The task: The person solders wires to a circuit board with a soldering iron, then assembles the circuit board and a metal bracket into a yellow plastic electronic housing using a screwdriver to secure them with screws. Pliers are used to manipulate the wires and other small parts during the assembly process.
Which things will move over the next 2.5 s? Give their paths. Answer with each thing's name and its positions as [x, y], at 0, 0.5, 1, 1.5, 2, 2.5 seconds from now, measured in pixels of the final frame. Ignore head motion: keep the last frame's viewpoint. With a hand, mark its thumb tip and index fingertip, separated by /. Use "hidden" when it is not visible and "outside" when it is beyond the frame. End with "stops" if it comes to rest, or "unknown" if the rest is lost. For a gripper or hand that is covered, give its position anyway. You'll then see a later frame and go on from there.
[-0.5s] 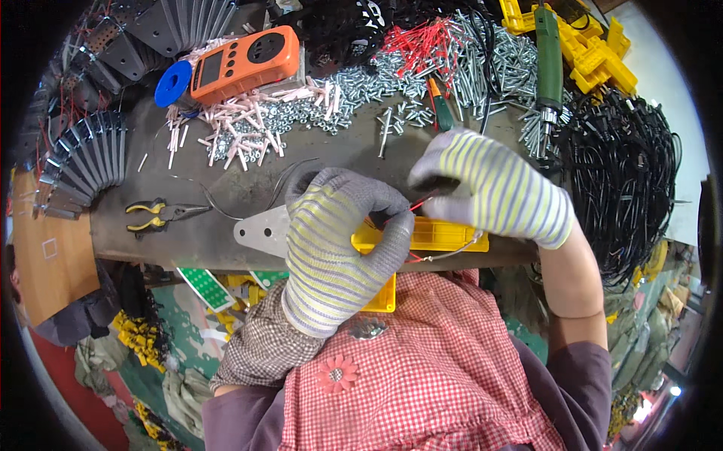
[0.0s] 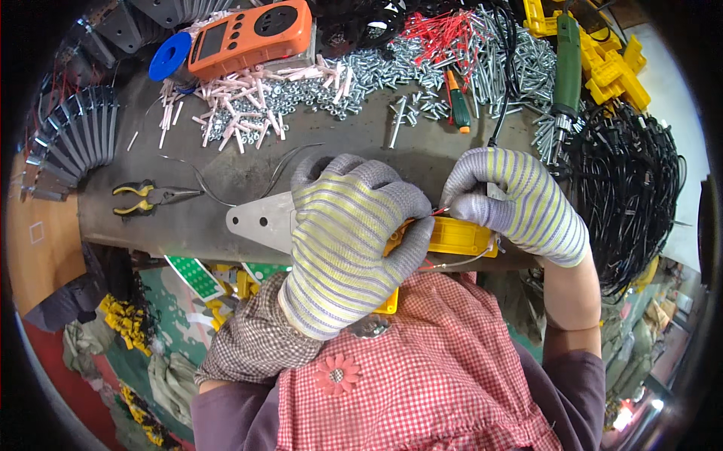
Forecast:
thin red wire: [437, 211] [436, 205] [420, 208] [411, 216] [438, 228] [422, 221]
left hand: [416, 223]/[411, 215] [430, 222]/[424, 205] [418, 219]/[414, 205] [412, 223]/[416, 206] [423, 230]/[421, 219] [412, 221]/[409, 205]
right hand: [451, 213]/[450, 193] [447, 198]/[450, 191] [484, 270]/[497, 235] [440, 232]/[444, 214] [452, 237]/[467, 235] [452, 226]/[451, 208]

